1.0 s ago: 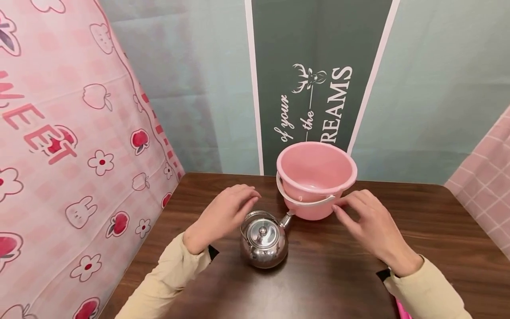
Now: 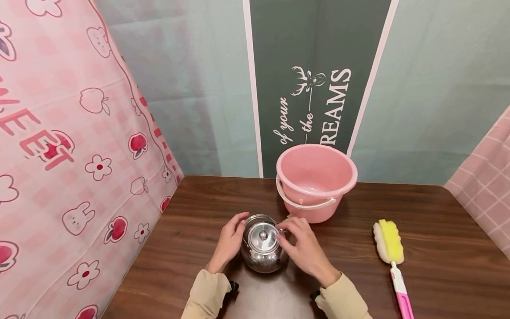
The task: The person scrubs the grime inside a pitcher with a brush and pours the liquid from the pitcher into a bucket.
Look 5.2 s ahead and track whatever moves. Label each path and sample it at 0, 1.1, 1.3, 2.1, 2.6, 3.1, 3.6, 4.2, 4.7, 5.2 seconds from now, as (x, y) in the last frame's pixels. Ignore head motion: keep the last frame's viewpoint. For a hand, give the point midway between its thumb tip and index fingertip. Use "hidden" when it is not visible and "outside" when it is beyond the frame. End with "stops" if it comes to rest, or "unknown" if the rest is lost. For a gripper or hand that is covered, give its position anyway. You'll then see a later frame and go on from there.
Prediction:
right hand: (282, 235) (265, 237) (266, 237) (266, 238) (266, 239) (266, 238) (267, 236) (268, 237) (272, 237) (276, 239)

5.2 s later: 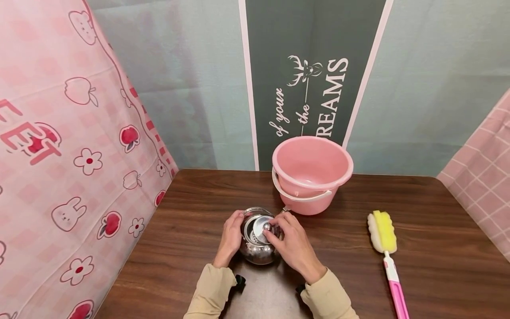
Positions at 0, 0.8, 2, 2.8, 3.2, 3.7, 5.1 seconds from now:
round steel teapot lid with knob: (266, 229) (278, 230) (307, 227) (307, 233) (305, 237) (305, 240) (304, 243)
right hand: (272, 232) (286, 233) (316, 231) (315, 237) (314, 240) (314, 243) (312, 245)

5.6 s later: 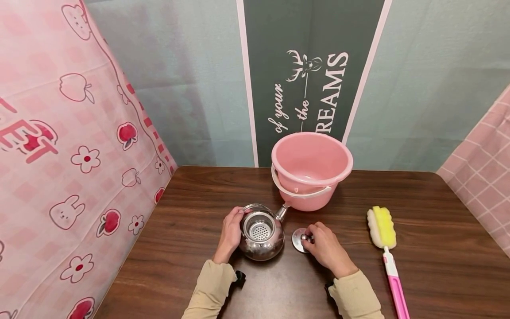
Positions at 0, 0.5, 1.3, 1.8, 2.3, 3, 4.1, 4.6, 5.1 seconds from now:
right hand: (312, 243) (311, 240) (283, 235) (269, 238) (266, 239) (268, 244) (269, 241) (268, 238) (268, 237)

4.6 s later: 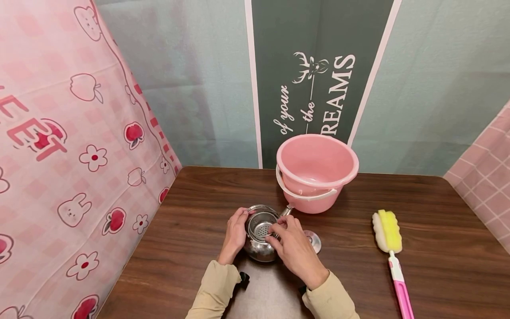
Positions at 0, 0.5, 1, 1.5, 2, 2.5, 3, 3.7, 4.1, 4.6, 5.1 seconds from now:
perforated steel tea strainer: (263, 227) (264, 225) (266, 224) (270, 225) (273, 226) (279, 226) (289, 225) (308, 227) (320, 231) (329, 233) (338, 239)
right hand: (272, 239) (273, 238) (276, 239) (280, 240) (285, 242) (292, 242) (299, 242) (320, 242) (331, 246) (341, 249) (350, 252)

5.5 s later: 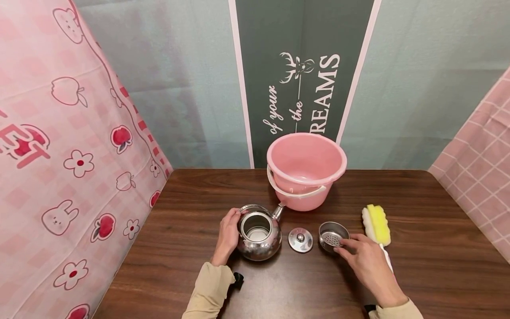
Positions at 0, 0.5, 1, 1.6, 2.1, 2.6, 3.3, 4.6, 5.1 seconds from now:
right hand: (345, 249) (349, 251) (350, 252) (353, 257) (354, 259) (353, 259) (361, 253) (393, 275) (397, 277)

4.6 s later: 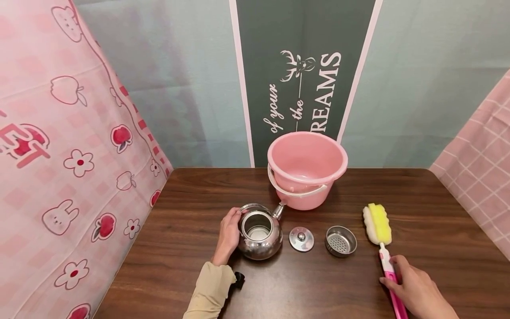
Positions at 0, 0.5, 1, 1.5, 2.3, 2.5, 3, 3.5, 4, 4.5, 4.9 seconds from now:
yellow sponge brush with pink handle: (384, 253) (386, 253) (388, 253) (390, 249) (386, 239) (384, 236) (388, 240) (372, 257) (369, 258) hidden hidden
right hand: (394, 274) (398, 276) (400, 270) (399, 266) (399, 248) (400, 249) (397, 254) (394, 257) (395, 254) (385, 256) (371, 255)

